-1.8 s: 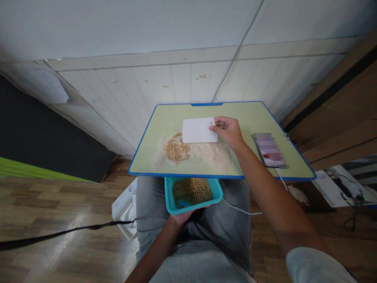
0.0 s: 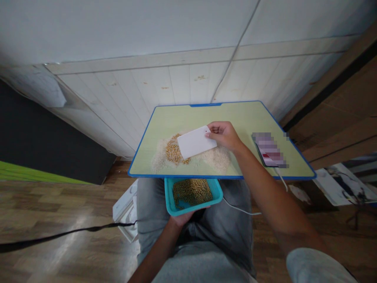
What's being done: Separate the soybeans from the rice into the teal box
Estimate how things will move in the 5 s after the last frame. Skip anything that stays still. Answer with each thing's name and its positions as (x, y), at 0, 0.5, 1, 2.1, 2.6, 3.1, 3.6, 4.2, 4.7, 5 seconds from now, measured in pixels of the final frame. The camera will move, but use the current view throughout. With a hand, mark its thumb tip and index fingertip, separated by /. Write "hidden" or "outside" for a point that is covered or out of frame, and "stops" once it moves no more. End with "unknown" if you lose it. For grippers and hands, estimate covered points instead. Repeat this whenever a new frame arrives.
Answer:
white plastic scraper card: (197, 142) (195, 143) (195, 147) (185, 153) (194, 146) (198, 146) (202, 141) (197, 144) (198, 146) (197, 149)
teal plastic box: (193, 195) (192, 195) hidden (182, 191) (188, 192) stops
right hand: (203, 137)/(204, 133) (201, 139)/(203, 136) (200, 141)/(202, 137) (194, 150)/(193, 145) (200, 141)/(202, 137) (204, 139)/(204, 136) (208, 134)/(208, 132) (203, 137)/(205, 135) (203, 139)/(205, 137) (202, 143)/(203, 140)

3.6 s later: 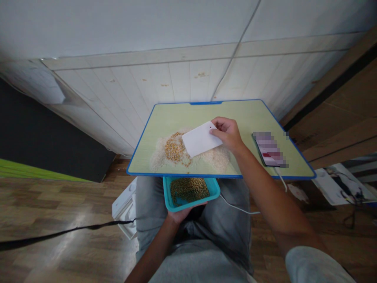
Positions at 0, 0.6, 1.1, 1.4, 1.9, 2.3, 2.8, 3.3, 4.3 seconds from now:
white plastic scraper card: (201, 139) (197, 142) (198, 145) (197, 148) (194, 149) (191, 150) (191, 154) (194, 154) (200, 152)
right hand: (208, 132)/(208, 131) (203, 136)/(205, 133) (203, 138)/(204, 135) (201, 142)/(203, 138) (199, 144)/(201, 139) (197, 146)/(199, 142) (198, 149)/(197, 143) (199, 147)/(200, 142) (204, 145)/(207, 141)

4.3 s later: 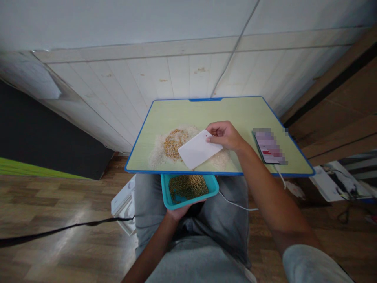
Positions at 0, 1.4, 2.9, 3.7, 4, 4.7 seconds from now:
white plastic scraper card: (199, 149) (197, 151) (200, 149) (206, 146) (204, 143) (196, 146)
right hand: (203, 142)/(206, 138) (201, 145)/(204, 139) (204, 143)/(208, 137) (209, 139)/(213, 133) (208, 136)/(213, 132) (201, 142)/(206, 137)

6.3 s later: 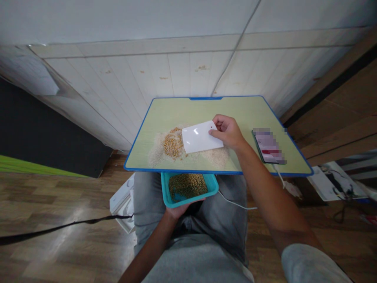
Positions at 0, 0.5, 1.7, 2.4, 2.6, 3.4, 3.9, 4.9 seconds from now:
white plastic scraper card: (202, 137) (199, 137) (190, 138) (189, 136) (187, 136) (186, 139) (188, 138) (189, 142)
right hand: (206, 133)/(214, 129) (204, 134)/(210, 130) (198, 132)/(199, 129) (196, 130)/(196, 128) (196, 131)/(195, 128) (195, 133)/(195, 130) (196, 133)/(196, 131) (195, 136)/(196, 133)

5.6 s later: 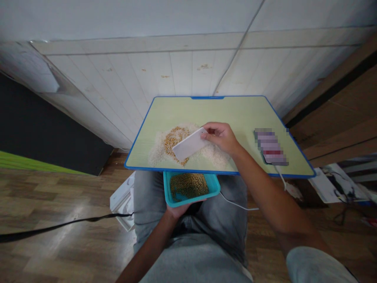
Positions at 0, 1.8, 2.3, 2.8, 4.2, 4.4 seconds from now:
white plastic scraper card: (191, 144) (197, 144) (198, 143) (198, 144) (201, 148) (201, 147)
right hand: (198, 137)/(199, 134) (201, 136)/(203, 134) (203, 135)/(204, 133) (202, 137)/(204, 135) (205, 139)/(207, 136) (205, 139)/(208, 136)

